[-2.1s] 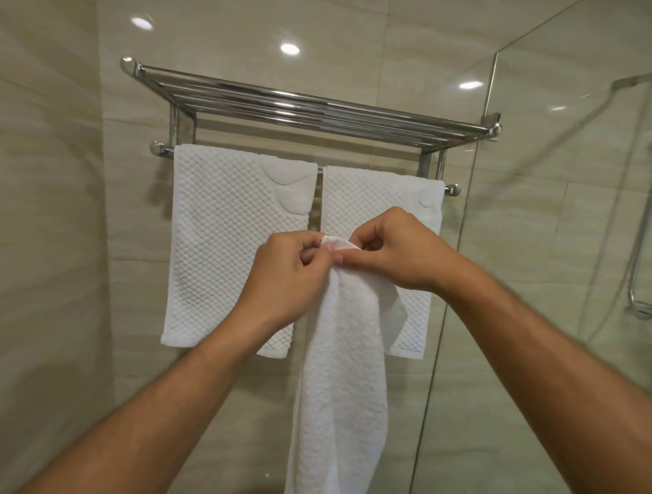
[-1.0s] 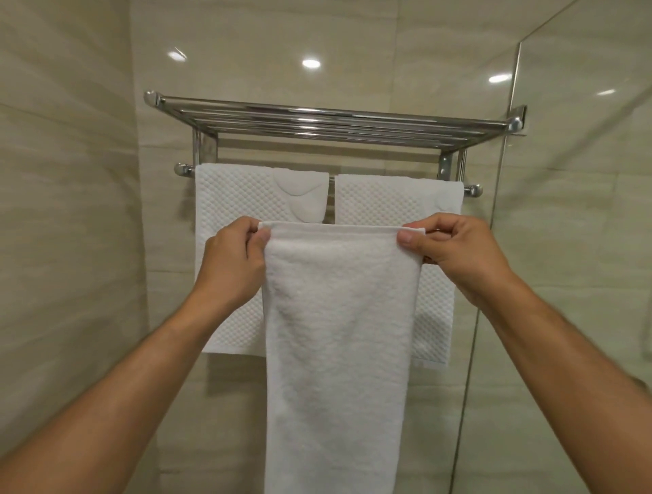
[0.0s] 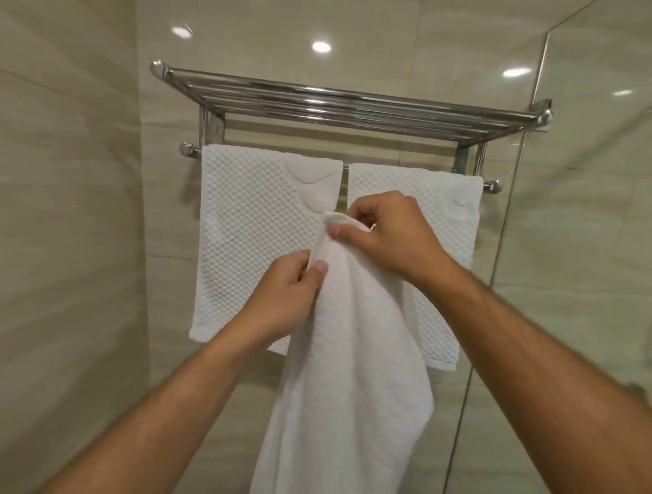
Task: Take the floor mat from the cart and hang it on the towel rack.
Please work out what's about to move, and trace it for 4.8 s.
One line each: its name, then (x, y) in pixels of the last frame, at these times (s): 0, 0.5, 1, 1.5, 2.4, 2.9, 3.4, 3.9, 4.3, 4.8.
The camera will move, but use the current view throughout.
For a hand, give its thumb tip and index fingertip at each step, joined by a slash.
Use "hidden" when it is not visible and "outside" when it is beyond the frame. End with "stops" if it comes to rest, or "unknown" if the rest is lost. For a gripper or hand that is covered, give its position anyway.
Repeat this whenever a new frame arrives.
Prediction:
plain white towel with label: (348, 367) (372, 353) (405, 335) (417, 347) (328, 425) (376, 434) (380, 384) (375, 367) (370, 352) (361, 433)
left hand: (323, 256)/(337, 270) (318, 312)/(325, 331) (318, 368)/(324, 383) (303, 386)/(308, 393) (334, 338)/(341, 331) (331, 385)/(320, 396) (294, 350)/(296, 357) (281, 312)/(277, 315) (287, 273)/(276, 282) (311, 301)/(286, 321)
right hand: (329, 225)/(341, 234) (374, 184)/(382, 190) (453, 142)/(457, 154) (465, 176)/(467, 184) (370, 364)/(361, 355) (398, 344)/(391, 339) (451, 324)/(446, 320) (448, 331)/(448, 328) (449, 328)/(448, 332) (422, 302)/(428, 322)

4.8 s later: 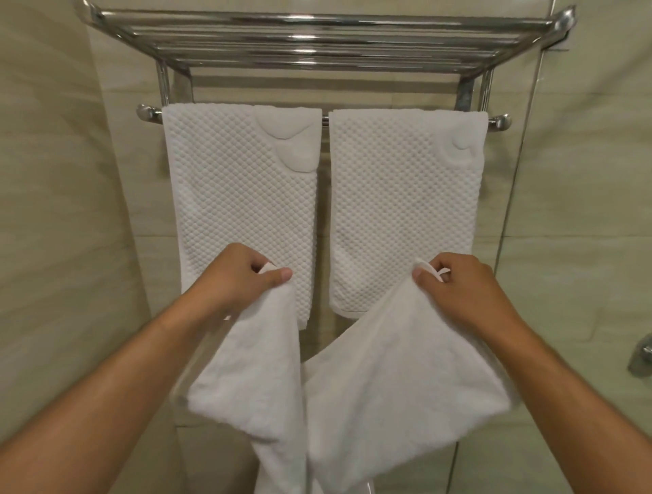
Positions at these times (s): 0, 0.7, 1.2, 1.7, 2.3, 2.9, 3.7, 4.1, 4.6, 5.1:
plain white towel with label: (351, 402) (319, 385) (323, 389) (338, 411) (366, 373) (336, 377) (320, 359) (301, 392) (289, 381) (304, 360)
left hand: (292, 269)/(268, 292) (340, 283)/(346, 287) (329, 283)/(354, 280) (343, 294)/(330, 289) (289, 321)/(288, 323) (258, 276)/(270, 309) (259, 213)/(258, 224) (322, 246)/(321, 238) (280, 288)/(283, 285) (271, 312)/(268, 318)
right hand: (415, 261)/(424, 282) (338, 281)/(360, 306) (335, 304)/(355, 284) (325, 303)/(339, 298) (363, 259)/(379, 254) (404, 253)/(415, 248) (408, 238)/(426, 244) (318, 277)/(326, 224) (297, 209)/(329, 233) (377, 187)/(399, 218)

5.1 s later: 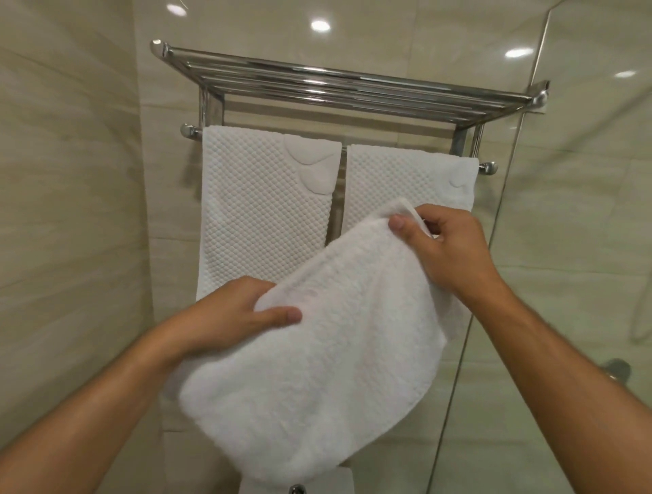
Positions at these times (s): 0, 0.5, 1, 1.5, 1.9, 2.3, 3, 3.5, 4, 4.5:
plain white towel with label: (326, 351) (359, 332) (355, 332) (342, 321) (354, 315) (350, 362) (353, 363) (350, 336) (346, 370) (353, 383)
left hand: (304, 309)/(294, 316) (270, 306)/(273, 306) (267, 311)/(257, 298) (253, 248)/(249, 247) (269, 242)/(259, 254) (290, 260)/(283, 270) (282, 272)/(259, 288) (273, 263)/(276, 264) (334, 283)/(338, 297) (344, 286)/(338, 260)
right hand: (393, 215)/(408, 241) (445, 223)/(447, 240) (462, 235)/(463, 256) (449, 271)/(452, 263) (455, 263)/(461, 269) (434, 285)/(434, 293) (423, 301)/(447, 320) (434, 281)/(447, 290) (371, 297)/(387, 294) (353, 297)/(362, 299)

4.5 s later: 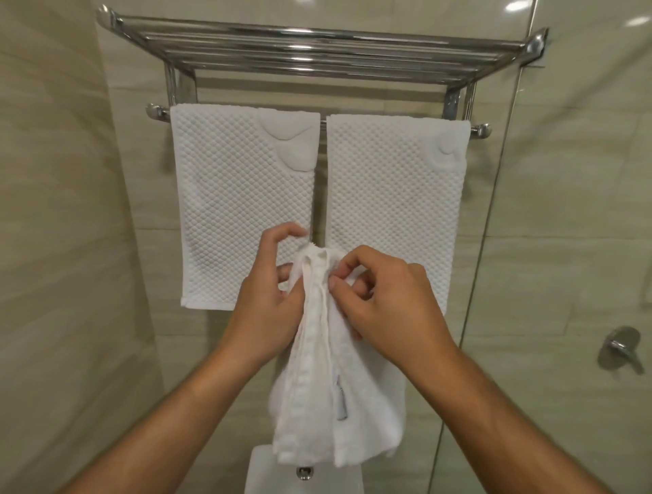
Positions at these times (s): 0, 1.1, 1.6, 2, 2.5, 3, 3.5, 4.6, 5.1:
plain white towel with label: (331, 367) (314, 358) (309, 310) (236, 319) (238, 259) (266, 204) (266, 85) outside (243, 3)
left hand: (319, 266)/(312, 238) (271, 260)/(271, 269) (251, 281)/(249, 234) (240, 270)/(238, 256) (188, 221)/(194, 218) (201, 209)/(206, 179) (196, 119)/(181, 54) (185, 13)/(174, 3) outside
right hand: (329, 276)/(339, 278) (347, 320)/(367, 320) (317, 257)/(332, 197) (239, 262)/(248, 193) (279, 303)/(297, 256) (332, 217)/(330, 179) (331, 106)/(331, 55) outside (278, 4)/outside

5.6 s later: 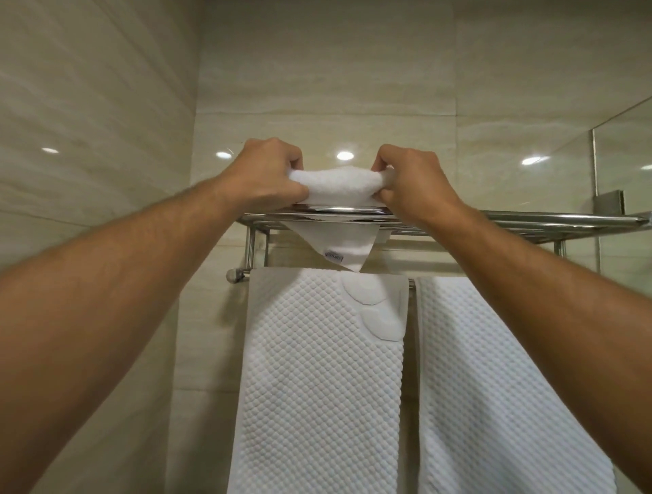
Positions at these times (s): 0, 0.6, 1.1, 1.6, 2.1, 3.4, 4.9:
plain white towel with label: (339, 196) (351, 194) (342, 190) (342, 188) (339, 188) (326, 188) (378, 194)
left hand: (302, 188)/(299, 182) (323, 190)/(319, 177) (311, 184)/(302, 176) (311, 190)/(305, 177) (308, 191)/(306, 171) (302, 195)/(303, 171) outside
right hand: (381, 187)/(379, 176) (352, 287)/(344, 266) (333, 271)/(345, 231) (322, 249)/(350, 220) (294, 254)/(309, 225) (361, 207)/(362, 153) outside/(176, 454)

